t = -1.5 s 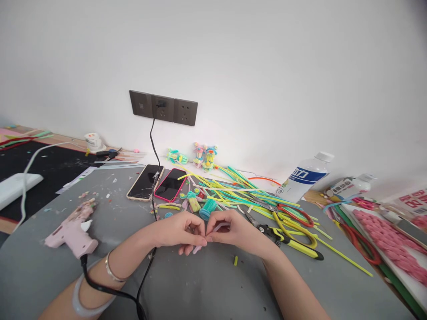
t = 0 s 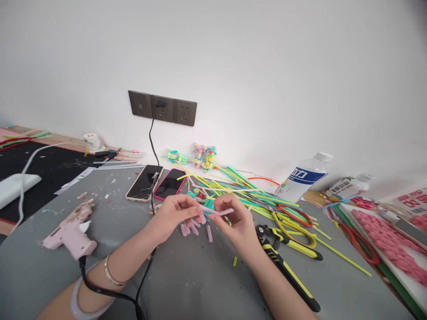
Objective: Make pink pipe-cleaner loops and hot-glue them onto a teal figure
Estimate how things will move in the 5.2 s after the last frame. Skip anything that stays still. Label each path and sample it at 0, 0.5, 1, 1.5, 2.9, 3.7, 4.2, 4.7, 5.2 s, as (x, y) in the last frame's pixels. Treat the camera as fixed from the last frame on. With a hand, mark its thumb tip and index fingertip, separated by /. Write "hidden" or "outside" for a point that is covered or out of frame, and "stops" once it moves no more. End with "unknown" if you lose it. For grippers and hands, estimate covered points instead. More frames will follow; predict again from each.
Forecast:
pink pipe-cleaner piece: (215, 212) (209, 214) (203, 211) (202, 208) (207, 216) (212, 211) (210, 212) (209, 213) (206, 218)
left hand: (205, 207)/(199, 214) (208, 214)/(206, 220) (202, 205)/(201, 209) (198, 202)/(198, 204) (202, 217)/(204, 217) (207, 214)/(206, 217) (208, 218)/(203, 223) stops
right hand: (209, 213)/(214, 210) (207, 210)/(211, 217) (206, 216)/(209, 226) (203, 212)/(208, 220) (208, 218)/(215, 228) (206, 211)/(211, 221) (209, 211)/(212, 219) (214, 215)/(206, 204) (211, 214)/(210, 220)

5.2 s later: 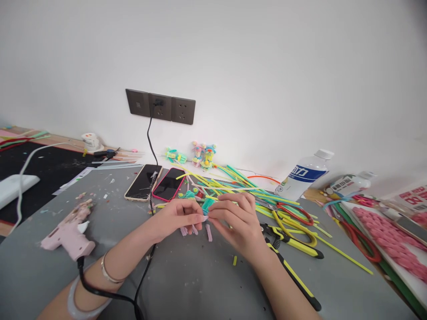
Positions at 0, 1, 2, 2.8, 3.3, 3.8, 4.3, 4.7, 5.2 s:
pink pipe-cleaner piece: (205, 218) (209, 236) (205, 221) (203, 214) (204, 215) (205, 219) (203, 215) stops
left hand: (206, 216)/(199, 222) (209, 236)/(209, 239) (204, 215)/(203, 219) (204, 213)/(202, 214) (204, 216)/(201, 216) (205, 214)/(195, 222) (203, 213)/(195, 226) (201, 210)/(192, 228) (198, 210)/(186, 226)
right hand: (210, 214)/(209, 219) (206, 233)/(210, 238) (205, 221)/(207, 226) (204, 213)/(206, 215) (205, 216)/(207, 220) (204, 223)/(202, 221) (205, 221)/(203, 220) (203, 220)/(201, 220) (202, 216)/(204, 227)

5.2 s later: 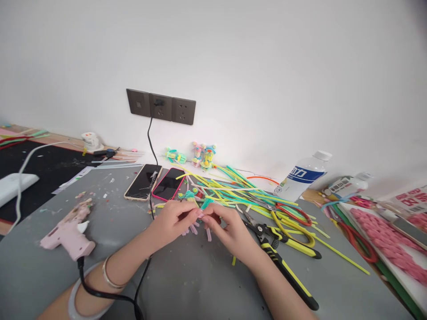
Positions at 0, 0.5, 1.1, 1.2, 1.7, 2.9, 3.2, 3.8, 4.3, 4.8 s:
pink pipe-cleaner piece: (203, 212) (204, 215) (202, 216) (203, 211) (204, 209) (204, 221) (204, 231) stops
left hand: (198, 209)/(186, 225) (200, 210)/(194, 226) (199, 211)/(194, 226) (197, 205)/(191, 221) (199, 204)/(199, 219) (202, 217)/(200, 219) (203, 224)/(202, 228) (198, 215)/(202, 219) (199, 208)/(199, 219) (190, 196)/(177, 208)
right hand: (202, 216)/(204, 227) (207, 215)/(209, 226) (205, 214)/(209, 227) (206, 211)/(205, 215) (208, 207)/(209, 210) (203, 213)/(207, 220) (201, 215)/(205, 224) (210, 223)/(214, 230) (208, 207)/(216, 226) (238, 195)/(228, 220)

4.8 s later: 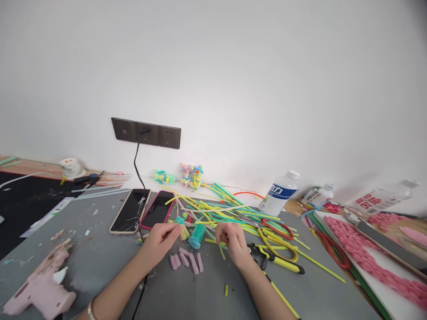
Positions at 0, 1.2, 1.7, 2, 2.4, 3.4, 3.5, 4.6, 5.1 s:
pink hot glue gun: (41, 287) (41, 287) (41, 287) (41, 287) (41, 287) (41, 287) (41, 287) (37, 287) (35, 273)
teal pipe-cleaner figure: (197, 236) (197, 236) (197, 236) (196, 238) (200, 237) (185, 232) (184, 229) (177, 225) (180, 225)
left hand: (181, 226)/(168, 241) (184, 256)/(190, 251) (187, 255)/(195, 256) (179, 225)/(182, 228) (179, 225)/(181, 227) (187, 238)/(189, 229) (187, 235)/(187, 226) (182, 224)/(184, 228) (185, 227)/(186, 228)
right hand: (226, 222)/(219, 247) (194, 263)/(196, 273) (204, 241)/(210, 257) (210, 236)/(193, 230) (207, 240)/(200, 234) (207, 227)/(204, 225) (215, 220)/(211, 220) outside/(78, 271) (31, 303)/(66, 266)

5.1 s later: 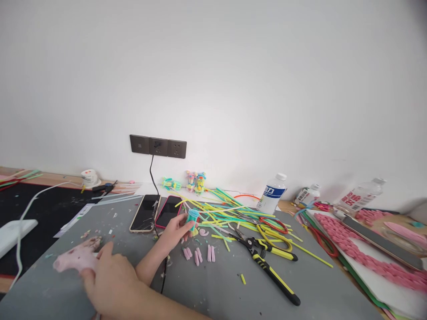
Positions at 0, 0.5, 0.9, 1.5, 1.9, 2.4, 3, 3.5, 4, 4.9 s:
pink hot glue gun: (80, 258) (201, 196) (224, 203) (234, 201) (231, 201) (229, 201) stops
teal pipe-cleaner figure: (192, 219) (189, 214) (189, 218) (196, 199) (194, 201) stops
left hand: (196, 220)/(196, 224) (194, 218)/(196, 216) (195, 216)/(194, 214) (201, 204)/(198, 200) (195, 199)/(195, 204) (199, 208)/(194, 202) (194, 199)/(196, 203) (194, 209)/(194, 203) (191, 207)/(190, 204) (197, 205)/(191, 200)
right hand: (80, 281)/(100, 255) (207, 208)/(198, 216) (228, 205)/(227, 225) (234, 202)/(226, 212) (231, 203)/(226, 213) (229, 204)/(222, 209) stops

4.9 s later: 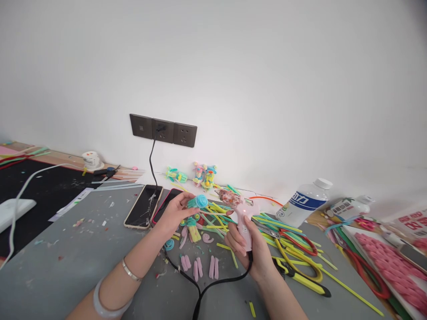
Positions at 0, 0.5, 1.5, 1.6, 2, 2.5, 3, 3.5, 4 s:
pink hot glue gun: (242, 212) (234, 217) stops
right hand: (242, 215)/(231, 220) (232, 224)/(229, 238) (230, 225)/(222, 231) (230, 225)/(222, 231) (229, 226)/(223, 235) (226, 229)/(223, 242) stops

